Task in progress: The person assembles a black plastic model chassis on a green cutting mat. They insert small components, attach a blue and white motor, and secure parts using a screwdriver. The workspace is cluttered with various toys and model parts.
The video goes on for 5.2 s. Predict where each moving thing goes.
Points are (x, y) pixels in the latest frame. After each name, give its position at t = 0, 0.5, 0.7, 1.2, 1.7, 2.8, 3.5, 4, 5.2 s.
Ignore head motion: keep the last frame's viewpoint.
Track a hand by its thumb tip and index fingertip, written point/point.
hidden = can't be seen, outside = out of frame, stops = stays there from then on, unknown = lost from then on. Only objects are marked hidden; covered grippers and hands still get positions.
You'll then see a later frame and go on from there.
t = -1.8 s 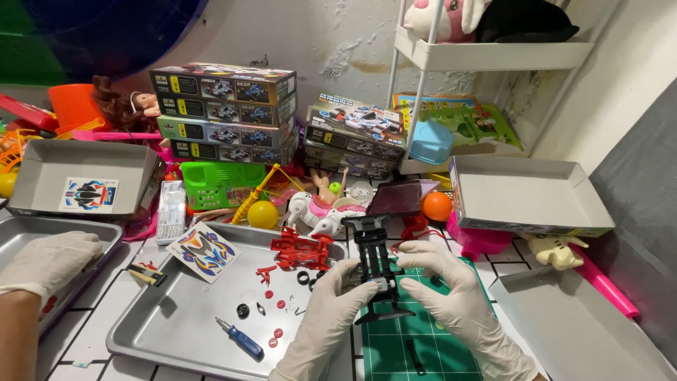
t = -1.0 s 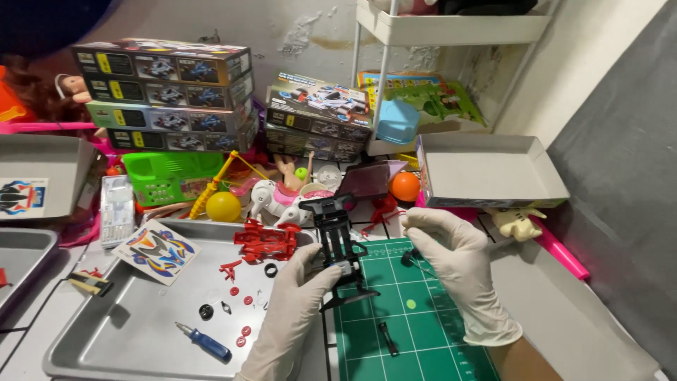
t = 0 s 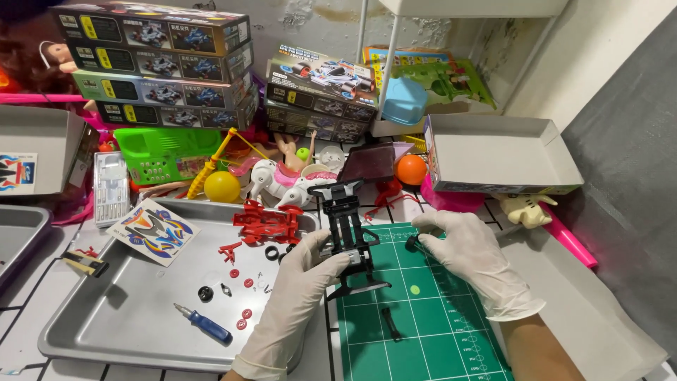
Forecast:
black model car chassis with motor: (348, 239) (345, 237) (345, 239) (350, 243) (359, 247) (359, 249) (357, 247) (350, 251) (335, 273)
black wheel on metal axle: (420, 239) (420, 239) (420, 239) (424, 241) (415, 246) (446, 265) (445, 256) (438, 249) (412, 245)
left hand: (350, 253)/(342, 233) (353, 256)/(338, 230) (356, 259)/(347, 236) (359, 260)/(351, 236) (365, 270)/(360, 245) (360, 273)/(345, 238) (360, 270)/(364, 235) (366, 268)/(366, 230) (360, 274)/(387, 264)
right hand: (423, 236)/(414, 222) (427, 266)/(420, 252) (424, 248)/(415, 237) (417, 253)/(411, 231) (406, 255)/(409, 238) (453, 277)/(440, 250) (452, 264)/(439, 241) (447, 255)/(431, 234) (419, 245)/(402, 236)

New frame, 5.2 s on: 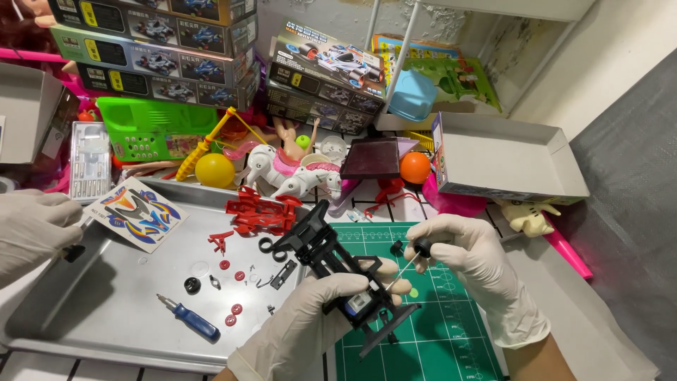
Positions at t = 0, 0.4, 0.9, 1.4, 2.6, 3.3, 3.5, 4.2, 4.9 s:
black model car chassis with motor: (338, 273) (335, 271) (321, 258) (322, 258) (327, 260) (327, 261) (326, 261) (329, 262) (331, 265)
black wheel on metal axle: (421, 249) (415, 246) (386, 222) stops
small light green gear: (414, 292) (414, 292) (415, 293) (406, 271) (384, 280) (380, 276) (379, 277) (371, 272) (373, 279)
left hand: (368, 277)/(393, 266) (368, 273)/(389, 267) (349, 257)/(370, 245) (350, 259)/(367, 243) (355, 275)/(368, 267) (357, 273)/(368, 266) (358, 275)/(367, 266) (363, 267)/(369, 262) (365, 273)/(376, 256)
right hand: (430, 249)/(409, 238) (427, 237)/(402, 233) (412, 307)/(423, 299) (426, 276)/(408, 275) (389, 282)/(388, 277) (386, 280)/(384, 275) (385, 280)/(384, 275) (378, 278)/(378, 271) (373, 278)/(378, 276)

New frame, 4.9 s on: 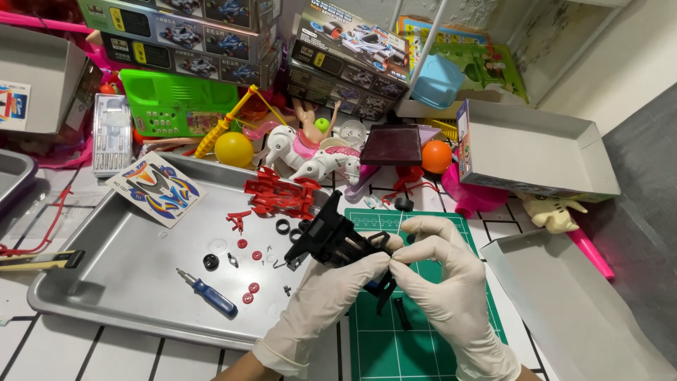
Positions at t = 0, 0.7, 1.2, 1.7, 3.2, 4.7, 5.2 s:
black model car chassis with motor: (347, 250) (354, 249) (360, 260) (356, 260) (348, 248) (356, 243) (359, 222)
black wheel on metal axle: (403, 205) (411, 224) (419, 232) (430, 243) (428, 235) (434, 233) (432, 225)
small light green gear: (392, 265) (394, 272) (405, 284) (397, 296) hidden (399, 263) (393, 244)
left hand: (382, 259)/(393, 243) (384, 258)/(392, 248) (398, 280)/(397, 246) (394, 295)/(380, 232) (378, 255)/(365, 227) (387, 262)/(385, 240) (374, 240)/(380, 221)
right hand: (391, 264)/(397, 262) (416, 233)/(406, 203) (409, 243)/(408, 223) (418, 255)/(421, 233) (431, 246)/(423, 226) (435, 244)/(430, 221) (433, 235)/(431, 212)

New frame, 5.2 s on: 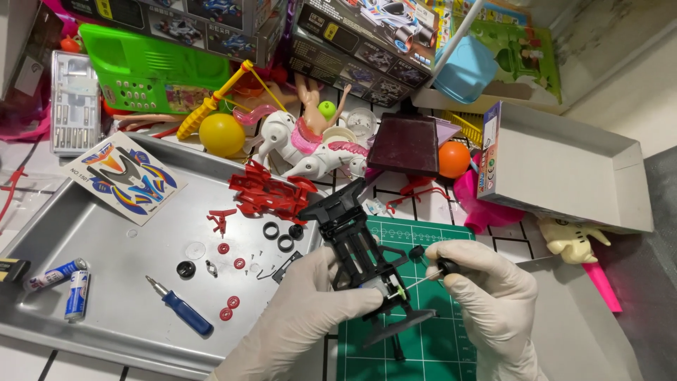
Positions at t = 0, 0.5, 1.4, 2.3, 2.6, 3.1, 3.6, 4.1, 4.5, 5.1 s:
black model car chassis with motor: (363, 260) (364, 246) (371, 250) stops
black wheel on metal axle: (447, 268) (441, 266) (431, 284) (428, 292) stops
small light green gear: (401, 293) (393, 282) (395, 289) stops
left hand: (380, 293)/(388, 255) (380, 272)/(394, 239) (382, 277)/(396, 254) (381, 281)/(394, 262) (380, 280)/(393, 264) (382, 282)/(395, 257) (380, 279)/(393, 261) (378, 278)/(390, 263) (380, 279)/(392, 256) (379, 277)/(391, 258)
right hand: (447, 280)/(448, 251) (443, 281)/(443, 253) (431, 300)/(434, 266) (426, 310)/(433, 277) (425, 308)/(433, 275) (427, 305)/(431, 274) stops

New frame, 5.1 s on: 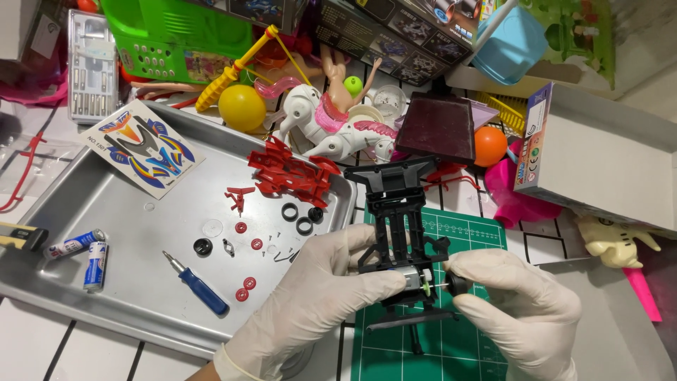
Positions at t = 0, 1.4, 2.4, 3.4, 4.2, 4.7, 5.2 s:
black wheel on metal axle: (456, 284) (446, 290) (437, 290) (441, 289) (438, 279) (438, 277) (446, 272)
left hand: (410, 272)/(420, 251) (411, 278)/(423, 252) (410, 276)/(422, 249) (417, 276)/(426, 244) (413, 280)/(425, 236) stops
right hand: (453, 300)/(465, 266) (445, 307)/(453, 272) (434, 302)/(441, 273) (441, 306)/(447, 272) (430, 294)/(449, 264) (435, 290)/(451, 267) (445, 286)/(458, 266)

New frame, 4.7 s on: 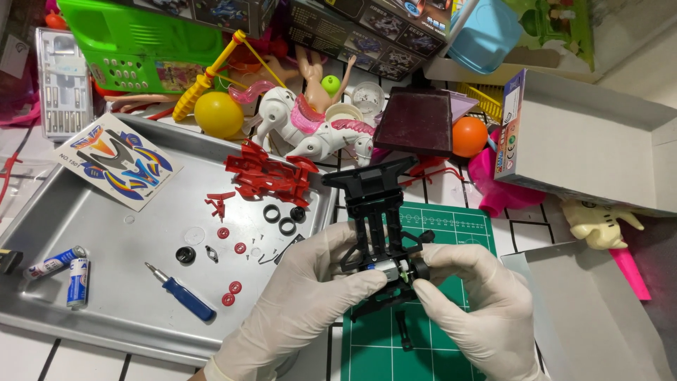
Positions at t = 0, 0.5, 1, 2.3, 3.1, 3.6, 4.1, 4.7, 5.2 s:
black model car chassis with motor: (378, 235) (377, 233) (377, 235) (377, 234) (380, 234) (380, 234) (382, 234) (381, 231) (320, 192)
black wheel on metal axle: (419, 270) (426, 264) (416, 270) (418, 269) (418, 277) (418, 276) (420, 276) (422, 271) (378, 219)
small light green gear: (405, 275) (406, 272) (404, 276) (406, 275) (404, 279) (405, 279) (406, 278) (406, 274) (363, 228)
left hand: (386, 270)/(399, 229) (389, 268)/(398, 227) (388, 269)/(397, 234) (387, 271)/(395, 232) (386, 270)/(397, 227) (386, 270)/(396, 229) (384, 269)/(395, 226) (384, 262)/(394, 222) (335, 226)/(327, 174)
right hand: (417, 283)/(431, 260) (426, 278)/(437, 258) (421, 285)/(427, 258) (425, 281)/(427, 253) (429, 287)/(428, 263) (429, 285)/(430, 261) (431, 282)/(430, 260) (439, 272)/(433, 256) (487, 220)/(497, 202)

